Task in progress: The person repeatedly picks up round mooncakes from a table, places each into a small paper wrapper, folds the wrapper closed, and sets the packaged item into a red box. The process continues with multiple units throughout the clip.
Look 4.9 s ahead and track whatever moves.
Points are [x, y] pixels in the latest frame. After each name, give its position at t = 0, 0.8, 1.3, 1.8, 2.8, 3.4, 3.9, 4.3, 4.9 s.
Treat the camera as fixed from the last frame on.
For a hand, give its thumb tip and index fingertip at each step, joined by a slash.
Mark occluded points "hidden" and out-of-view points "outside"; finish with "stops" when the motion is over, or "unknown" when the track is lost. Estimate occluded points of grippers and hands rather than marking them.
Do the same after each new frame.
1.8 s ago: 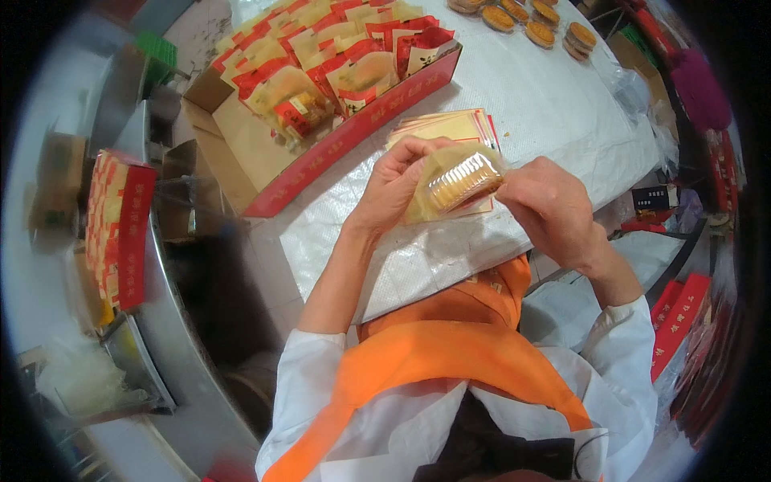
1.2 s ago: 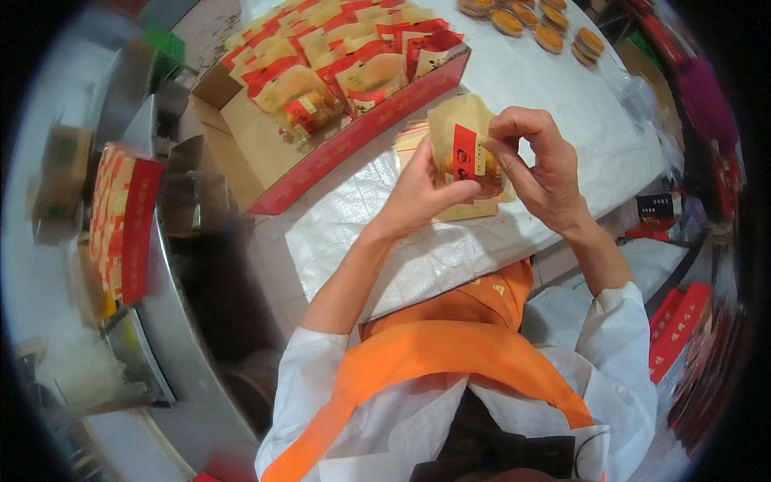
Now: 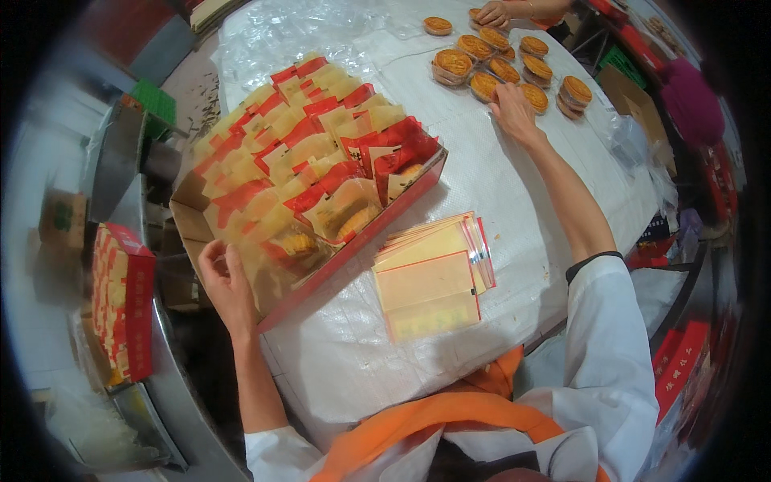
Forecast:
mooncake in clear tray: [502, 95] [477, 288] [511, 272] [501, 266] [448, 295] [390, 283] [340, 272] [307, 264] [307, 264]
tan and red paper wrapper: [426, 296] [426, 296] [430, 288] [424, 288] [432, 318] [335, 287] [292, 242] [289, 259] [289, 259]
mooncake in clear tray: hidden hidden hidden hidden hidden hidden hidden [447, 61] [485, 90]
left hand: [228, 247]/[222, 241] [478, 282]/[459, 250] [450, 305]/[448, 284] [437, 293]/[436, 289] [413, 290]/[418, 288] [274, 246]/[263, 224] [273, 241]/[281, 243] [272, 251]/[262, 233] [234, 293]/[215, 278]
right hand: [493, 104]/[496, 95] [522, 275]/[508, 276] [527, 267]/[524, 251] [520, 262]/[514, 252] [475, 332]/[469, 309] [389, 287]/[377, 285] [307, 272]/[308, 263] [438, 84]/[441, 68] [510, 97]/[513, 103]

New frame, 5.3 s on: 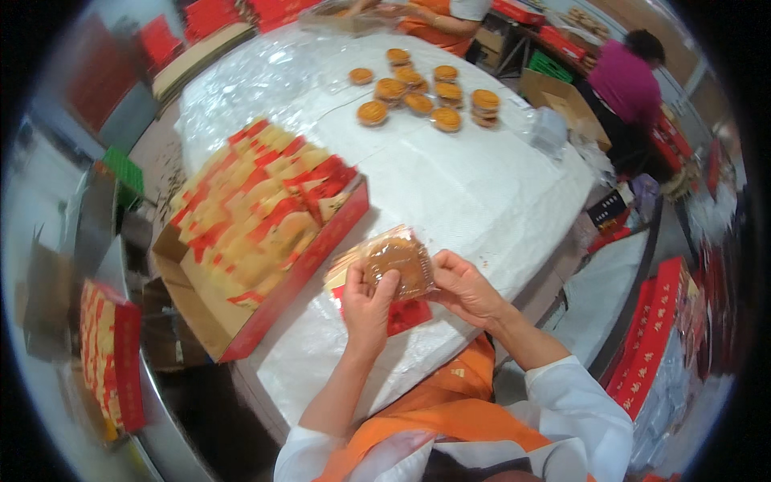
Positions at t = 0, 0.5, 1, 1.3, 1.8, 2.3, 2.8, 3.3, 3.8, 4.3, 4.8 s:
mooncake in clear tray: [396, 266] [437, 281] [463, 258] [448, 267] [446, 269] [437, 288] [438, 288] [438, 289] [423, 294] [401, 311] hidden
red paper wrapper: [398, 313] [398, 313] [383, 299] [380, 301] [380, 302] [384, 301] [386, 304] [392, 308] [399, 306] [388, 320] [362, 323]
left hand: [392, 271]/[379, 255] [434, 285]/[418, 270] [399, 302]/[396, 296] [395, 304]/[392, 298] [397, 307]/[393, 301] [396, 306]/[396, 297] [396, 302]/[398, 291] [400, 304]/[400, 298] [403, 301]/[403, 294] [368, 296]/[376, 297] [351, 299]/[356, 295]
right hand: [432, 266]/[428, 270] [452, 280]/[443, 267] [476, 255]/[467, 246] [461, 259]/[456, 252] [456, 262]/[454, 256] [442, 282]/[441, 271] [436, 277]/[435, 268] [432, 282]/[437, 268] [429, 269]/[427, 269] [427, 336]/[415, 321] [410, 326]/[396, 312]

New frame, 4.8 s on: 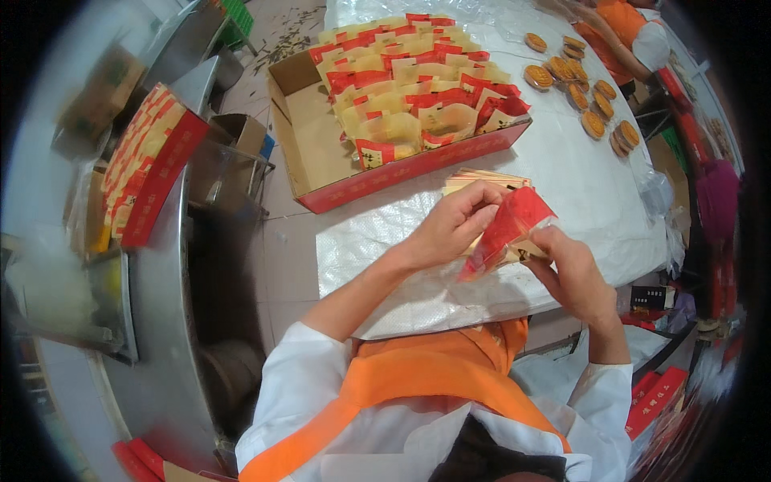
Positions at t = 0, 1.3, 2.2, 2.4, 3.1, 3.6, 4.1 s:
red cardboard box: [392, 118] [392, 118] [396, 110] [392, 111] [378, 106] [389, 116] [407, 109]
red paper wrapper: [508, 231] [379, 136] [397, 140] stops
left hand: [494, 207]/[498, 207] [368, 128]/[364, 130] [312, 102]/[328, 107] [334, 103]/[370, 113] [305, 82]/[298, 77] [325, 100]/[308, 85] [462, 98]/[483, 95]
right hand: [525, 263]/[528, 242] [399, 161]/[394, 155] [520, 85]/[530, 76] [510, 96]/[492, 102] [508, 92]/[486, 95] [514, 97]/[491, 100] [513, 153]/[517, 142]

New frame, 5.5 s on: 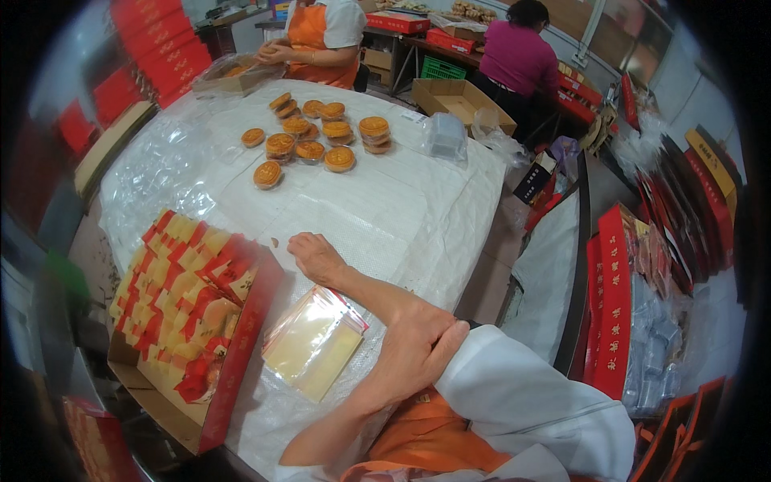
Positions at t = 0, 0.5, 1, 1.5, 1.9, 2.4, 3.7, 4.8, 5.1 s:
mooncake in clear tray: [340, 158] [340, 158] [340, 158] [340, 158] [340, 158] [340, 158] [338, 159] [343, 298] [352, 315]
left hand: [459, 325]/[449, 337] [415, 300]/[413, 296] [453, 323]/[447, 324] [441, 303]/[433, 303] [461, 335]/[451, 332] outside [330, 344]/[326, 339] stops
right hand: [298, 260]/[292, 251] [299, 259]/[292, 252] [298, 260]/[291, 251] [298, 259]/[292, 251] [297, 260]/[291, 251] [302, 253]/[294, 247] [347, 175]/[344, 161] [369, 279]/[369, 285] [368, 293]/[371, 301]

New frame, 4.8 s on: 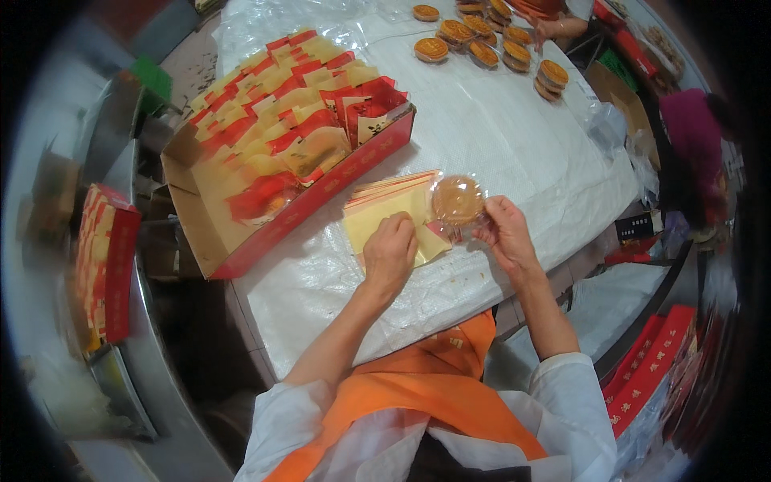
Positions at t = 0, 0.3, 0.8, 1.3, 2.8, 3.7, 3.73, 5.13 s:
mooncake in clear tray: [457, 200] [453, 222] [422, 247] [392, 261] hidden hidden hidden hidden
tan and red paper wrapper: [395, 231] [400, 230] [413, 239] [389, 241] [182, 139] stops
mooncake in clear tray: hidden hidden hidden hidden [508, 120] [506, 130] [505, 128] [440, 238]
left hand: [412, 235]/[412, 226] [416, 236]/[415, 227] [411, 231]/[409, 226] [400, 224]/[395, 194] [180, 147]/[145, 137] [359, 241]/[351, 209] [363, 244]/[355, 212] [433, 232]/[421, 209]
right hand: [489, 199]/[483, 204] [478, 211]/[476, 220] [464, 260]/[454, 248] [448, 250]/[431, 243] [498, 136]/[507, 115] [505, 139]/[508, 117] [503, 139]/[506, 117] [456, 272]/[466, 223]

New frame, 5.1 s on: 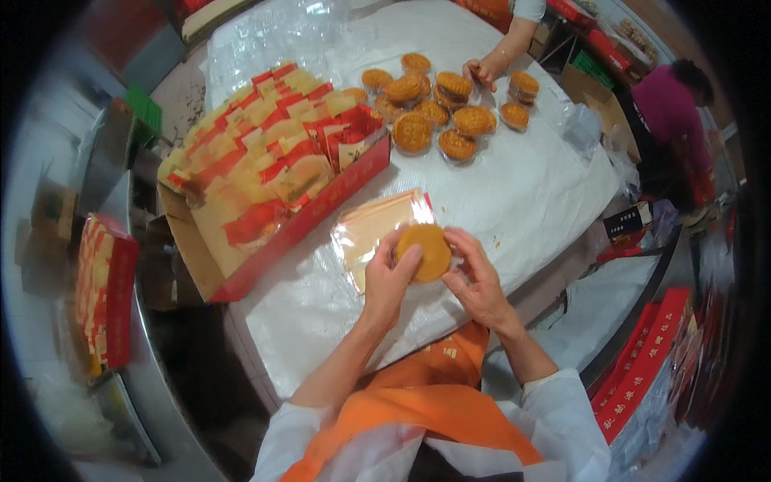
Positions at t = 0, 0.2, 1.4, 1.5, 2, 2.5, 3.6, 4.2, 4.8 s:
mooncake in clear tray: [423, 252] [420, 259] [415, 273] [415, 278] [440, 289] [483, 243] [444, 231] [409, 246] [395, 256]
tan and red paper wrapper: [376, 248] [376, 248] [376, 248] [376, 248] [376, 248] [390, 239] [398, 250] [396, 245] [381, 243]
left hand: [415, 247]/[404, 226] [414, 255]/[408, 233] [368, 259]/[411, 238] [372, 261]/[415, 241] [407, 262]/[448, 266] [407, 246]/[401, 233] [405, 253]/[404, 245] [394, 237]/[394, 231] [382, 221]/[386, 203]
right hand: [440, 283]/[445, 236] [433, 276]/[435, 237] [426, 264]/[439, 223] [423, 269]/[437, 229] [452, 312]/[438, 296] [492, 244]/[492, 227] [449, 225]/[455, 209] [439, 269]/[436, 234] [439, 250]/[422, 241]

